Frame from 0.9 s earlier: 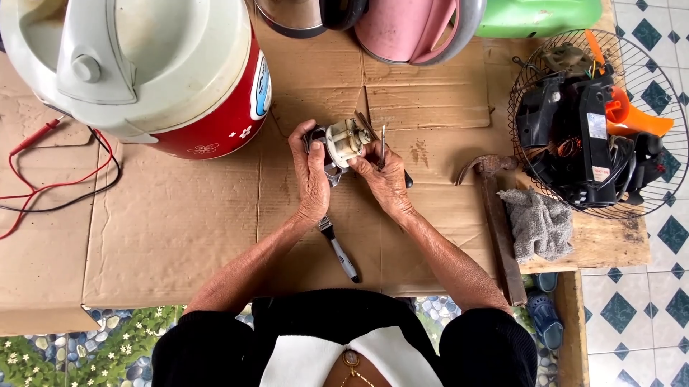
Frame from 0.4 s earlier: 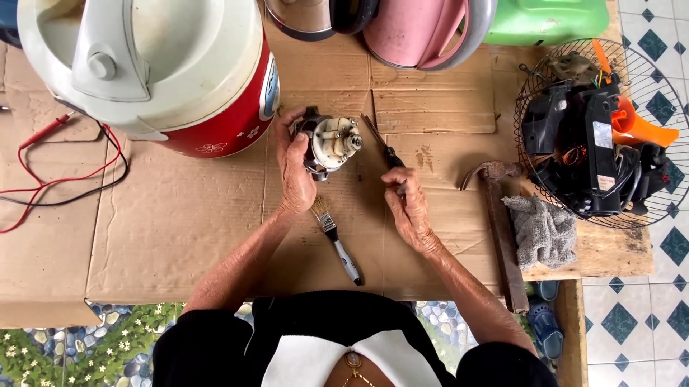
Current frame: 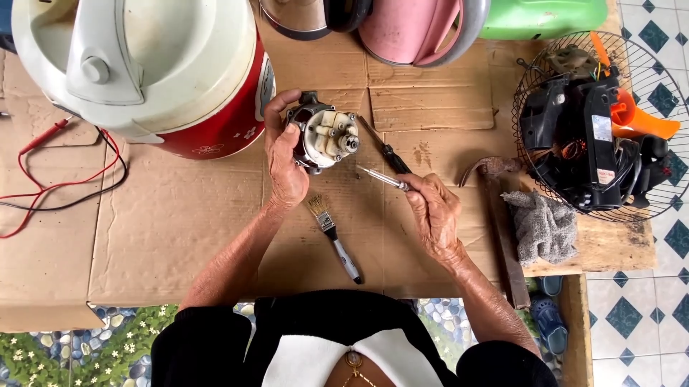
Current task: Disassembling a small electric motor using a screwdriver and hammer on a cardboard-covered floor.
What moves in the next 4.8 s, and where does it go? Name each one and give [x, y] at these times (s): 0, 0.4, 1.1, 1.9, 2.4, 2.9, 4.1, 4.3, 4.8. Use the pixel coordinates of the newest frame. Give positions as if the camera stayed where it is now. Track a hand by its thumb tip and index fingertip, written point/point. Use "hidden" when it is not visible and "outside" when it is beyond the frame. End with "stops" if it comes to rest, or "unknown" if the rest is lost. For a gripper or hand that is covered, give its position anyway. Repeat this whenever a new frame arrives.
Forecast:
small metal electric motor: [309, 133] [319, 139] [326, 142] [329, 148] [324, 145] [325, 147] [326, 165] stops
cream plastic gearbox cover: [333, 137] [343, 143] [351, 148] [351, 152] [346, 150] [348, 145] [347, 142] [342, 149] [334, 152]
clear-handled tester screwdriver: [388, 178] [392, 181] [392, 177] [391, 183] [390, 183] [400, 178] hidden hidden [415, 186]
left hand: [292, 123]/[296, 90] [299, 128]/[301, 95] [321, 135]/[321, 104] [326, 142]/[324, 117] [322, 140]/[318, 114] [323, 140]/[317, 115] [310, 141]/[325, 128] [310, 142]/[326, 126] [307, 139]/[318, 123]
right hand: [408, 191]/[400, 177] [398, 188]/[399, 175] [404, 174]/[399, 171] [385, 186]/[391, 176] [389, 184]/[392, 177] [357, 167]/[363, 161] [351, 146]/[351, 118] [341, 154]/[346, 126] [325, 154]/[337, 130]

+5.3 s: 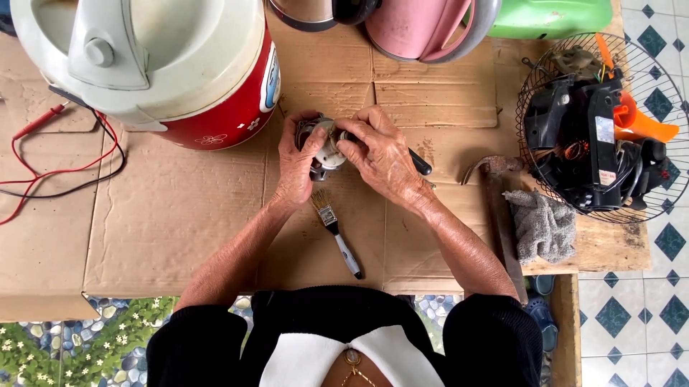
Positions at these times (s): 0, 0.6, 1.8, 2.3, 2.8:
small metal electric motor: [320, 148] [325, 152] [343, 169] stops
cream plastic gearbox cover: [332, 144] [329, 143] [343, 156] stops
grey cloth rag: [543, 227] [543, 227] [538, 203] [527, 340] [515, 270]
left hand: [310, 130]/[311, 114] [317, 125]/[320, 120] [365, 211]/[379, 157] [565, 296]/[622, 263] [504, 264]/[537, 241]
right hand: [341, 138]/[335, 119] [334, 143]/[327, 122] [539, 201]/[545, 195] [537, 242]/[586, 247] [532, 283]/[544, 239]

